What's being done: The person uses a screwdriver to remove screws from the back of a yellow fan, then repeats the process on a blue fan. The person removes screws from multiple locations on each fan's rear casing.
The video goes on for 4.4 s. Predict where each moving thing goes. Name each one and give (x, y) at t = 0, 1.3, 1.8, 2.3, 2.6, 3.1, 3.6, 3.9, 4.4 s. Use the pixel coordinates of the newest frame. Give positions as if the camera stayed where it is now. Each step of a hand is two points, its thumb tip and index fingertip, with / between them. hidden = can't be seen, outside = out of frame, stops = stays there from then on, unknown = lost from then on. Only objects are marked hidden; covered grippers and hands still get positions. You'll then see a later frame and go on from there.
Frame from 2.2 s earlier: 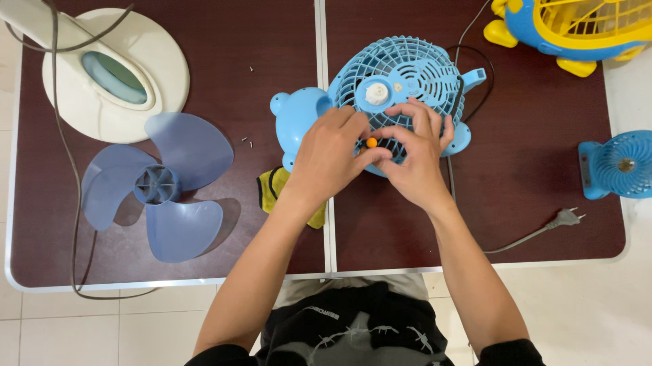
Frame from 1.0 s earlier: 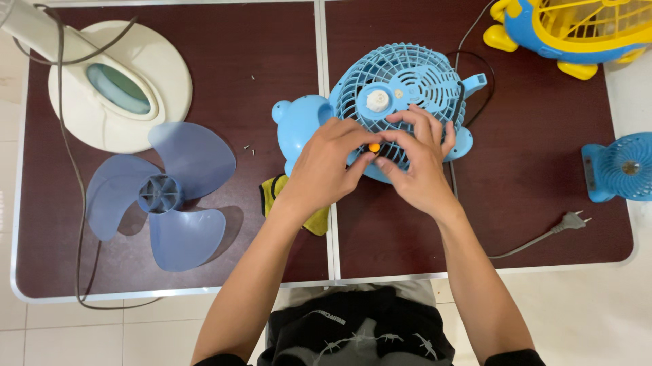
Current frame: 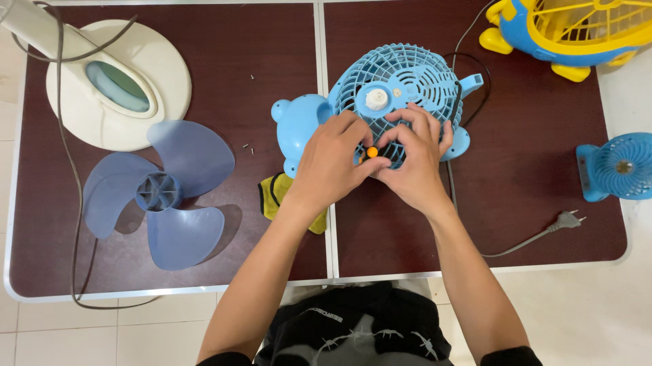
orange and black screwdriver: (372, 153) (364, 148) (358, 144) (330, 141) (303, 137) (232, 139) (227, 148) (231, 151) (238, 136)
left hand: (386, 165)/(368, 144) (375, 159)/(364, 140) (368, 156)/(355, 138) (337, 145)/(323, 127) (308, 138)/(292, 121) (238, 136)/(222, 124) (232, 145)/(218, 135) (236, 148)/(222, 136) (245, 134)/(233, 122)
right hand: (368, 166)/(382, 151) (374, 164)/(376, 149) (384, 163)/(389, 147) (345, 166)/(359, 154) (332, 158)/(343, 153) (274, 149)/(270, 142) (276, 159)/(275, 163) (279, 159)/(276, 161) (274, 145)/(266, 134)

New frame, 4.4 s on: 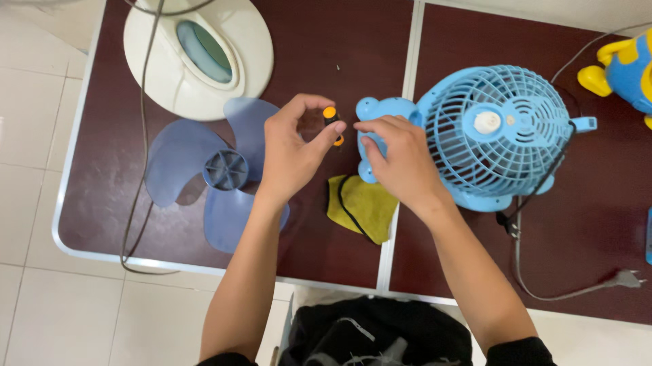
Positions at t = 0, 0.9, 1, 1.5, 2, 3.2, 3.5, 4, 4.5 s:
orange and black screwdriver: (333, 125) (529, 174) (535, 179) (552, 180) (572, 181) (526, 188) (523, 190) (516, 195) (513, 197)
black power cord: (569, 138) (583, 131) (578, 129) (599, 139) (564, 140) (574, 142) (574, 145) (567, 148) (566, 149)
left hand: (341, 125)/(331, 109) (536, 179)/(542, 154) (543, 184)/(550, 159) (547, 190)/(571, 170) (562, 184)/(594, 168) (516, 196)/(541, 183) (511, 197)/(536, 187) (503, 198)/(532, 195) (490, 194)/(533, 198)
right hand: (363, 141)/(358, 127) (501, 190)/(537, 180) (506, 192)/(533, 182) (573, 196)/(586, 171) (532, 185)/(535, 163) (493, 208)/(503, 196) (480, 212)/(500, 194) (474, 212)/(490, 201) (474, 211)/(481, 203)

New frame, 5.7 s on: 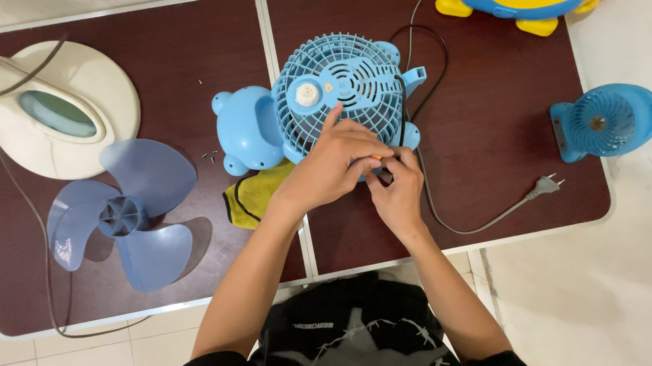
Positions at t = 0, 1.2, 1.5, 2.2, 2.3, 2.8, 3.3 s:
left hand: (379, 165)/(390, 155) (377, 161)/(393, 153) (383, 169)/(369, 157) (376, 176)/(382, 165) (383, 175)/(368, 158) (374, 165)/(394, 150) (382, 171)/(360, 155)

